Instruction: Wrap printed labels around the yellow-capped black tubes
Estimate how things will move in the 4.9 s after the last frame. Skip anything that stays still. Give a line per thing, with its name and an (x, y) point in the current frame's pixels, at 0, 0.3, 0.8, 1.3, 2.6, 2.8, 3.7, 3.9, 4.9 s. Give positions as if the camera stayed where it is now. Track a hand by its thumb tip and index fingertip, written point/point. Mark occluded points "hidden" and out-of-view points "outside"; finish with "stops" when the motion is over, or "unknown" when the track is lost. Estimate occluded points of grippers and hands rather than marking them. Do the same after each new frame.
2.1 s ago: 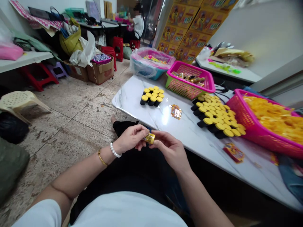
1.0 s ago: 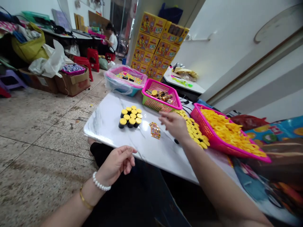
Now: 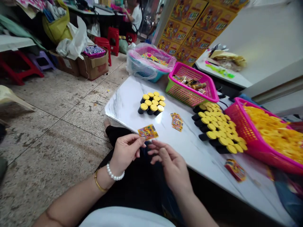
printed yellow label sleeve: (148, 132) (148, 147) (141, 156) (135, 161) (128, 149) (128, 151) (132, 158) (130, 157) (140, 158)
yellow-capped black tube: hidden hidden hidden hidden (138, 152) (137, 155) (135, 158) (133, 157) (142, 160)
left hand: (147, 137)/(145, 143) (147, 144)/(142, 146) (136, 148)/(135, 152) (138, 161)/(134, 160) (125, 145)/(123, 147) (127, 145)/(125, 148) (134, 152)/(136, 151) (135, 160)/(135, 152) (141, 159)/(141, 159)
right hand: (158, 144)/(152, 140) (146, 144)/(147, 155) (145, 153)/(144, 164) (136, 162)/(134, 168) (139, 155)/(145, 150) (137, 161)/(144, 155) (137, 162)/(137, 155) (137, 164)/(138, 155) (148, 163)/(148, 157)

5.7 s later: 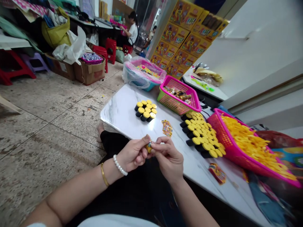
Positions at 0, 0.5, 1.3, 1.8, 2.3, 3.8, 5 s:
printed yellow label sleeve: hidden hidden (144, 154) (143, 158) (138, 166) (126, 165) (127, 148)
left hand: (151, 134)/(149, 150) (143, 148)/(144, 153) (145, 152)/(140, 155) (133, 157)/(132, 158) (131, 164)/(132, 163) (122, 169)/(123, 168) (127, 145)/(127, 145)
right hand: (152, 152)/(153, 152) (175, 120)/(174, 119) (150, 154)/(150, 144) (143, 155)/(141, 161) (139, 163)/(135, 169) (126, 166)/(123, 171) (154, 139)/(153, 133)

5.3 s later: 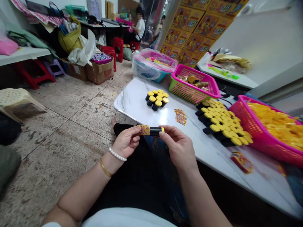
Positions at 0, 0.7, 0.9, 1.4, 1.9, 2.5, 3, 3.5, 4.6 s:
printed yellow label sleeve: (144, 131) (144, 133) (144, 135) (131, 162) (134, 158) (141, 154) (139, 149) (139, 155) (208, 79)
yellow-capped black tube: (156, 131) (154, 134) (152, 136) (139, 165) (138, 161) (143, 155) (141, 150) (140, 155) (210, 80)
left hand: (142, 128)/(144, 127) (142, 129)/(143, 131) (145, 130)/(144, 133) (135, 163)/(137, 157) (142, 163)/(141, 156) (145, 151)/(144, 153) (140, 143)/(137, 151) (145, 158)/(143, 153) (169, 127)/(169, 130)
right hand: (158, 131)/(158, 127) (156, 133)/(158, 133) (154, 135)/(157, 134) (140, 171)/(140, 161) (145, 164)/(140, 158) (144, 159)/(146, 153) (144, 157)/(144, 150) (143, 161)/(144, 156) (211, 81)/(213, 74)

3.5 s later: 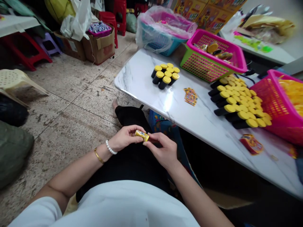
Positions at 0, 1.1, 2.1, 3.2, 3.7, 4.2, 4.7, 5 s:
printed yellow label sleeve: (141, 135) (243, 36) hidden hidden hidden hidden hidden hidden
yellow-capped black tube: (143, 136) (245, 37) hidden hidden hidden hidden hidden hidden
printed yellow label sleeve: hidden hidden (191, 94) (152, 128) (145, 129) (134, 123) (139, 127) (138, 120)
yellow-capped black tube: hidden hidden hidden hidden hidden (164, 79) (164, 83) (165, 107)
left hand: (147, 138)/(145, 133) (178, 104)/(176, 110) (165, 115)/(160, 120) (142, 121)/(143, 127) (146, 127)/(145, 130) (134, 119)/(132, 123) (137, 123)/(137, 126) (135, 120)/(138, 119)
right hand: (145, 141)/(146, 137) (247, 37)/(252, 28) (195, 96)/(193, 99) (155, 126)/(151, 136) (147, 132)/(147, 142) (140, 122)/(144, 130) (164, 83)/(167, 78) (166, 105)/(163, 102)

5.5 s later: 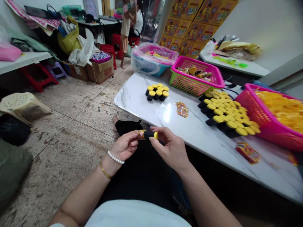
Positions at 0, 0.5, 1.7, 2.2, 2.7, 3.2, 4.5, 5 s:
printed yellow label sleeve: (141, 134) (140, 136) (146, 140) (149, 143) (168, 116) (213, 62) (195, 80) (196, 78)
yellow-capped black tube: (150, 135) (149, 137) (149, 141) (152, 144) (172, 115) (218, 58) (198, 77) (197, 77)
left hand: (139, 132)/(139, 133) (138, 133)/(137, 135) (148, 142)/(146, 140) (155, 141)/(153, 142) (177, 121)/(176, 110) (232, 43)/(204, 66) (203, 68)/(192, 88) (199, 67)/(195, 86)
right hand: (152, 136)/(152, 131) (148, 140)/(150, 136) (152, 145)/(151, 140) (153, 150)/(153, 146) (174, 122)/(175, 120) (214, 69)/(220, 54) (197, 82)/(199, 82) (198, 79)/(200, 78)

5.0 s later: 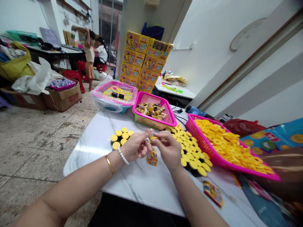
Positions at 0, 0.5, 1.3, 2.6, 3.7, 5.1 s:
printed yellow label sleeve: hidden (152, 155) (157, 140) (150, 131) (141, 126) (145, 132)
yellow-capped black tube: hidden hidden hidden hidden (154, 126) (147, 133)
left hand: (152, 127)/(153, 141) (157, 135)/(154, 140) (159, 139)/(151, 143) (147, 125)/(144, 128) (144, 122)/(141, 124) (151, 128)/(148, 133)
right hand: (154, 136)/(156, 133) (152, 160)/(152, 162) (158, 143)/(155, 145) (153, 131)/(154, 141) (156, 128)/(156, 125) (147, 137)/(149, 129)

